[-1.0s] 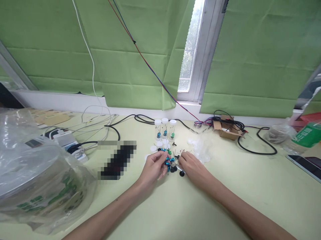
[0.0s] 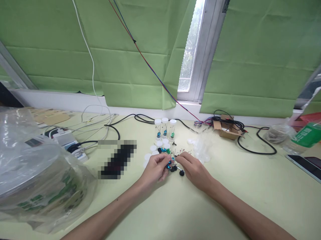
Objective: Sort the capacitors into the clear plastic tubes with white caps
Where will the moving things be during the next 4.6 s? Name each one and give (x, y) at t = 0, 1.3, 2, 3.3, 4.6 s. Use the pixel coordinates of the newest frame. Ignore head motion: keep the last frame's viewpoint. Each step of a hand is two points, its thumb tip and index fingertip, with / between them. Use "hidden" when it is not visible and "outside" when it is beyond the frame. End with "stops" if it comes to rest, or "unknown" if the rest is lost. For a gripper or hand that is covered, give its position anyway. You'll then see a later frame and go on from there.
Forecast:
left hand: (173, 154)/(173, 164) (172, 159)/(169, 170) (170, 158)/(172, 163) (171, 156)/(168, 168) (174, 159)/(177, 158)
right hand: (183, 161)/(174, 163) (182, 165)/(174, 168) (176, 166)/(171, 168) (174, 165)/(171, 166) (186, 150)/(179, 159)

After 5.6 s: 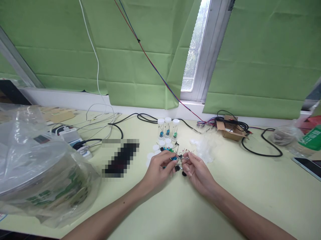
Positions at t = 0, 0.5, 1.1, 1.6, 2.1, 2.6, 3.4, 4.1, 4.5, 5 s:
blue disc capacitor: (174, 159) (167, 158) (167, 158) (173, 157) (173, 158) (166, 158) (173, 158) (166, 157) (167, 157) (171, 157)

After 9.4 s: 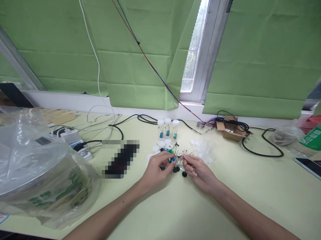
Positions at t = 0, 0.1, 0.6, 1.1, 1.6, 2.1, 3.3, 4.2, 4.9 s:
blue disc capacitor: (172, 160) (173, 160) (173, 159) (169, 159) (167, 158) (167, 159) (169, 158) (169, 158) (166, 157)
left hand: (175, 162)/(177, 158) (175, 162)/(178, 158) (176, 161)/(179, 157) (179, 160)/(179, 161) (178, 159)/(178, 159) (175, 155)/(177, 163) (176, 157)/(174, 166) (176, 158)/(173, 168) (175, 155)/(174, 163)
right hand: (183, 154)/(181, 159) (183, 154)/(181, 159) (184, 154)/(181, 157) (185, 153)/(182, 157) (185, 160)/(180, 160) (183, 162)/(179, 165) (183, 155)/(182, 158) (182, 156)/(183, 166) (181, 159)/(180, 155)

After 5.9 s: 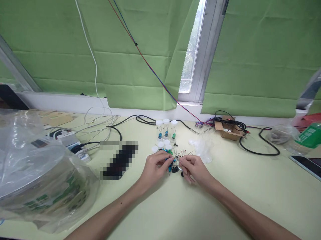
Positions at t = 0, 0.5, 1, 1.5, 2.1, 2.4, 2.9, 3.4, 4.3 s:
left hand: (173, 158)/(174, 164) (174, 156)/(170, 168) (175, 156)/(175, 165) (174, 159)/(171, 168) (174, 155)/(172, 166) (175, 156)/(174, 165) (175, 157)/(175, 163) (175, 156)/(174, 162) (170, 151)/(168, 156)
right hand: (178, 157)/(181, 168) (181, 154)/(181, 164) (182, 159)/(184, 170) (180, 156)/(184, 166) (180, 157)/(179, 159) (183, 159)/(180, 164) (182, 159)/(187, 172) (183, 160)/(181, 167) (181, 162)/(182, 168)

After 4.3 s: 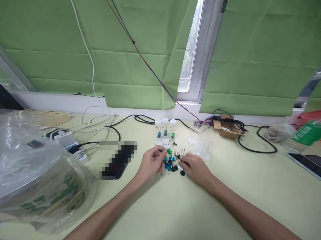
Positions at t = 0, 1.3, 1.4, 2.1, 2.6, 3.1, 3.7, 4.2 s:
blue disc capacitor: (165, 160) (166, 158) (166, 158) (167, 157) (169, 158) stops
black disc capacitor: (175, 167) (174, 166) (175, 166) (178, 163) (175, 162) stops
left hand: (169, 150)/(167, 155) (170, 151)/(170, 154) (170, 150)/(170, 154) (170, 150)/(171, 153) (170, 151)/(170, 154) (172, 152)/(171, 156) (173, 155)/(173, 156) (174, 156)/(175, 156)
right hand: (181, 161)/(181, 167) (178, 165)/(174, 168) (178, 164)/(175, 166) (181, 160)/(177, 158) (178, 164)/(171, 160) (177, 165)/(173, 159) (177, 165)/(175, 161) (178, 163)/(176, 162)

